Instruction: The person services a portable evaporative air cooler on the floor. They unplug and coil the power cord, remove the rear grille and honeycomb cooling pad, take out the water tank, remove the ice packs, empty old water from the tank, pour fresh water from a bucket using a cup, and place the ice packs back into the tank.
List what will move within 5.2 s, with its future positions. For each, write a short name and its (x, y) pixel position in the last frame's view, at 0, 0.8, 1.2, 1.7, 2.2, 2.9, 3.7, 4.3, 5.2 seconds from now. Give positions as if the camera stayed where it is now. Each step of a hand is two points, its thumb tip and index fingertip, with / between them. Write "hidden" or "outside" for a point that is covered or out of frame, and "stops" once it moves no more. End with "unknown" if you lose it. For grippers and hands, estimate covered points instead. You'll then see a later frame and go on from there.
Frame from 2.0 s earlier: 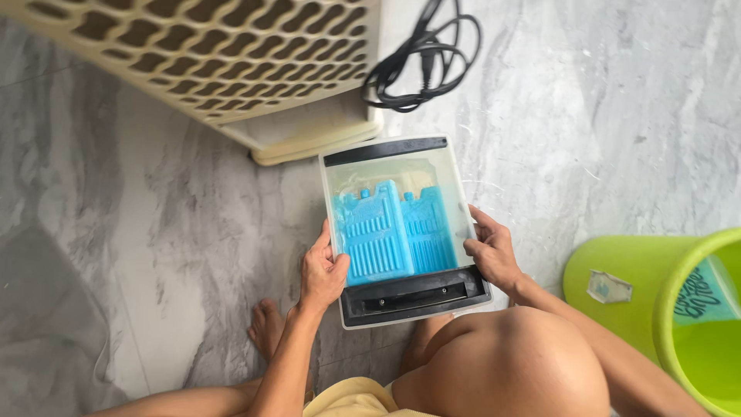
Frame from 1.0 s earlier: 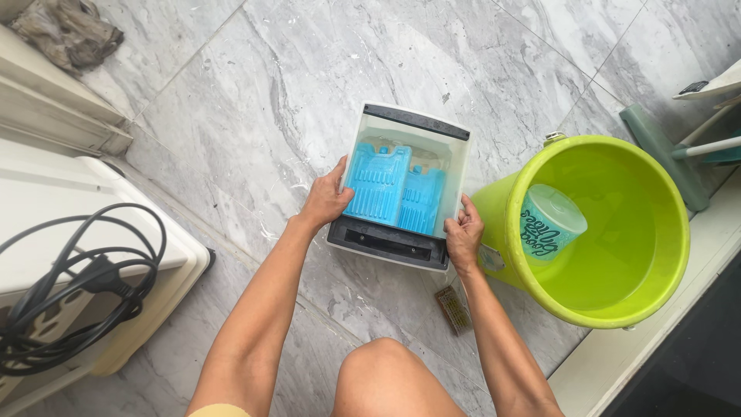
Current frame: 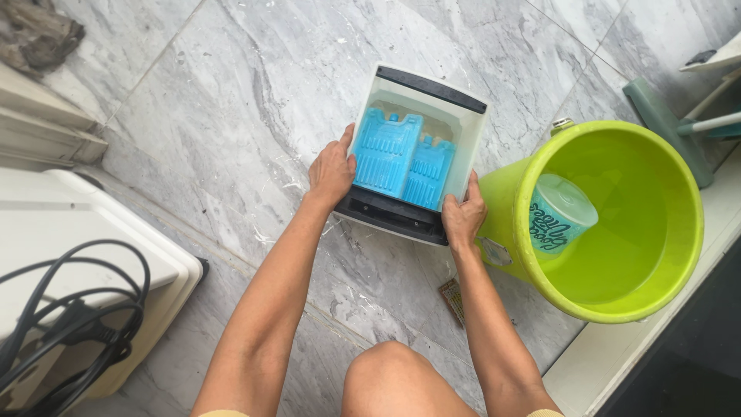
cream air cooler body: (81, 295) outside outside outside outside hidden hidden hidden hidden
left hand: (352, 158)/(350, 124) (147, 336)/(114, 369) (65, 367)/(32, 372) (64, 377)/(33, 382) outside (20, 408)/(34, 396) unknown
right hand: (454, 194)/(469, 164) (211, 260)/(168, 208) (171, 226)/(166, 219) (143, 227)/(133, 221) (62, 228)/(62, 221) (98, 355)/(88, 331) unknown

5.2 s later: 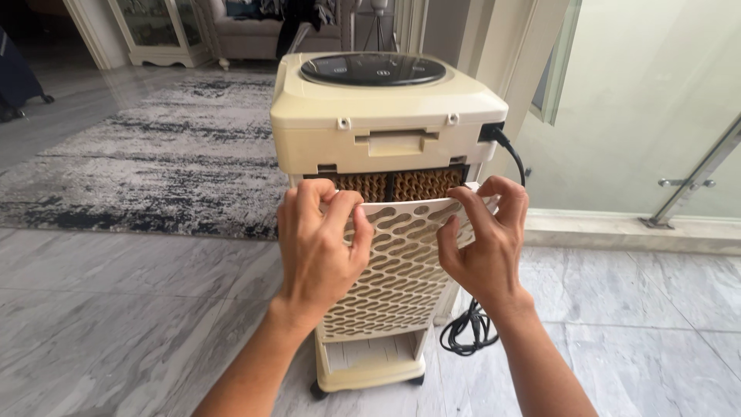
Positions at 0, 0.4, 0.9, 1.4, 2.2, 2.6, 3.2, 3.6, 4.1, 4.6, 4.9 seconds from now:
cream perforated grille: (391, 264) (395, 288) (440, 375) outside (602, 416) outside outside outside outside stops
brown honeycomb cooling pad: (391, 188) (391, 188) (391, 188) (391, 188) (391, 188) (391, 188) (391, 188) (391, 188) (391, 188) (376, 262) (377, 261)
left hand: (359, 211)/(355, 202) (319, 263)/(303, 223) (301, 352)/(295, 332) (500, 414)/(521, 397) outside outside outside outside (413, 362)/(426, 343) (358, 223)/(352, 176) (350, 217)/(345, 172)
right hand: (455, 217)/(453, 191) (493, 251)/(505, 218) (580, 336)/(588, 315) outside outside outside outside outside (446, 378)/(438, 366) (438, 220)/(442, 178) (438, 213)/(446, 165)

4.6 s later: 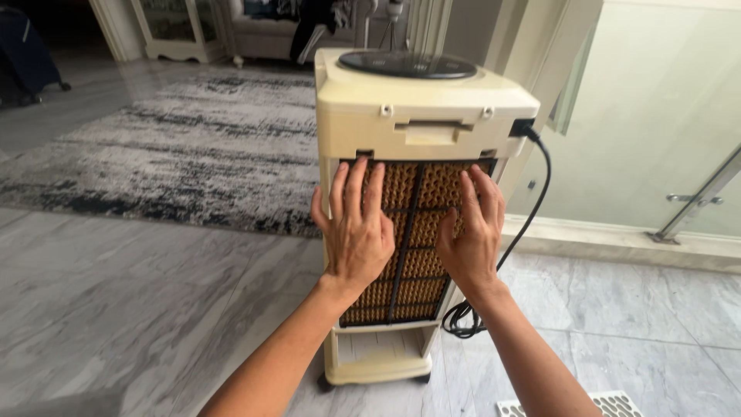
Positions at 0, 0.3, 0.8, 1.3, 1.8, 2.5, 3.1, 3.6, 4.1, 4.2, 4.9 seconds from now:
brown honeycomb cooling pad: (408, 241) (405, 243) (402, 243) (401, 238) (406, 238) (411, 235) (418, 246) (525, 296) (679, 386) (650, 377) (585, 411)
left hand: (379, 212)/(378, 165) (371, 206)/(370, 161) (367, 192)/(380, 159) (360, 207)/(354, 188) (368, 215)/(343, 182) (381, 214)/(339, 185) (354, 233)/(335, 195) (460, 294)/(435, 231) unknown
right hand: (457, 213)/(465, 172) (457, 207)/(468, 160) (469, 203)/(464, 155) (440, 205)/(443, 200) (408, 200)/(417, 199) (414, 212)/(424, 213) (475, 234)/(496, 219) (643, 331)/(657, 251) outside outside outside

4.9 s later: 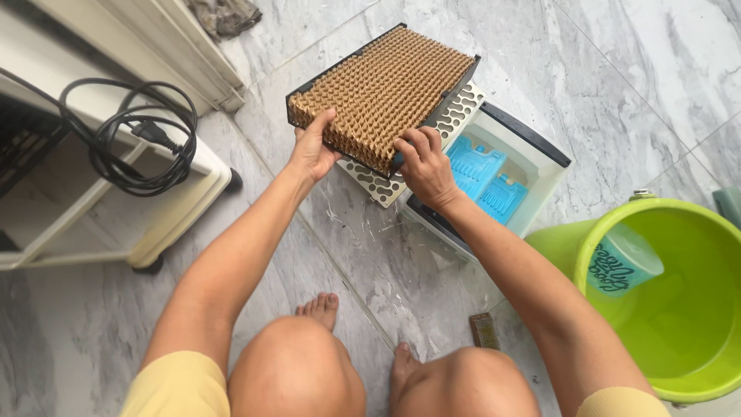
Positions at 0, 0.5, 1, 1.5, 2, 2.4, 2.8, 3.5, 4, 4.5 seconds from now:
blue ice pack: (472, 166) (472, 166) (472, 166) (472, 166) (464, 171) (464, 176) (476, 185) (470, 147) (461, 136) (454, 138)
blue ice pack: (501, 198) (501, 198) (501, 198) (501, 198) (501, 198) (501, 198) (501, 198) (480, 207) (504, 196) (506, 162)
left hand: (336, 106)/(325, 101) (346, 139)/(333, 127) (340, 155)/(320, 147) (466, 181)/(475, 159) (462, 185)/(455, 151) (457, 189)/(443, 164) (458, 183)/(443, 176) (462, 160)/(441, 134) (448, 158)/(435, 127) (444, 149)/(438, 138)
right hand: (405, 160)/(393, 134) (398, 183)/(391, 168) (404, 194)/(399, 185) (539, 188)/(533, 178) (452, 187)/(468, 188) (467, 188)/(478, 187) (492, 207)/(489, 201) (449, 194)/(495, 179) (488, 198)/(516, 176) (522, 173)/(527, 161)

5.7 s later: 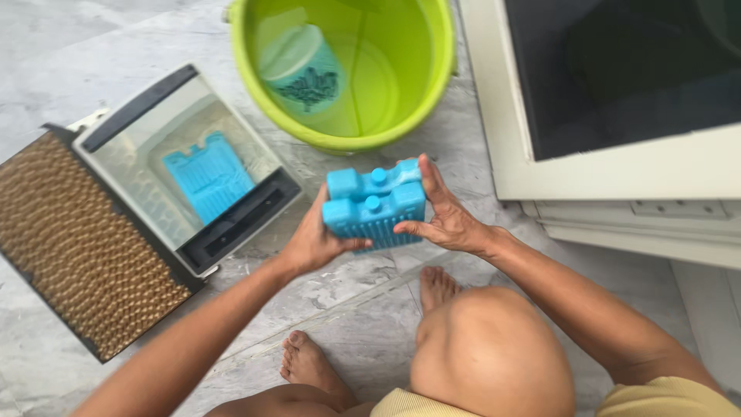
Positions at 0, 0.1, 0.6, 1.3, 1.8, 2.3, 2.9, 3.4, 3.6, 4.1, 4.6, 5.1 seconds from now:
blue ice pack: (373, 183) (423, 174) (500, 163) (510, 151) (486, 151) stops
blue ice pack: (374, 218) (410, 202) (478, 176) (493, 166) (484, 171) stops
blue ice pack: (210, 177) (210, 177) (210, 177) (210, 177) (210, 177) (231, 164) (221, 161) (202, 155) (211, 166) (443, 191) (475, 172) (471, 174)
left hand: (370, 246)/(348, 179) (386, 228)/(382, 165) (445, 171)/(473, 138) (458, 184)/(449, 128) (237, 188)/(232, 183) (253, 169)/(210, 176) (231, 172)/(248, 171) (225, 170)/(247, 169) (243, 189)/(246, 187) (405, 214)/(391, 176) (451, 192)/(445, 151) (355, 222)/(356, 212)
right hand: (396, 232)/(421, 150) (419, 225)/(463, 151) (463, 192)/(503, 177) (465, 207)/(487, 214) (322, 207)/(308, 200) (231, 170)/(246, 125) (223, 137)/(242, 110) (201, 132)/(208, 95) (256, 166)/(242, 106) (439, 213)/(463, 196) (453, 197)/(484, 185) (421, 220)/(415, 213)

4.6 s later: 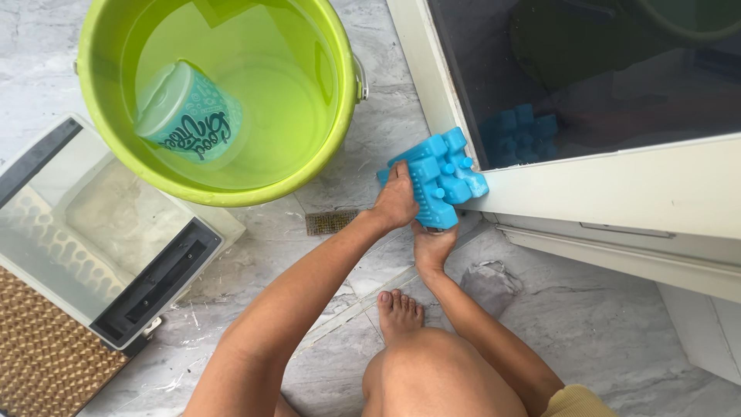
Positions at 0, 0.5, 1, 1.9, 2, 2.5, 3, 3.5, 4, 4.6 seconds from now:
blue ice pack: (421, 189) (410, 200) stops
left hand: (411, 201)/(399, 158) (303, 254)/(306, 241) (123, 255)/(53, 236) (223, 251)/(221, 246) (210, 246)/(203, 240) (222, 258)/(215, 256) (170, 233)/(160, 219) (141, 241)/(96, 213) (137, 236)/(99, 224) (122, 233)/(90, 223)
right hand: (409, 211)/(441, 194) (376, 241)/(370, 234) (173, 211)/(152, 190) (245, 227)/(244, 218) (218, 221)/(209, 209) (188, 191)/(175, 139) (180, 193)/(187, 166) (165, 232)/(129, 202) (185, 217)/(185, 175) (211, 305)/(214, 255)

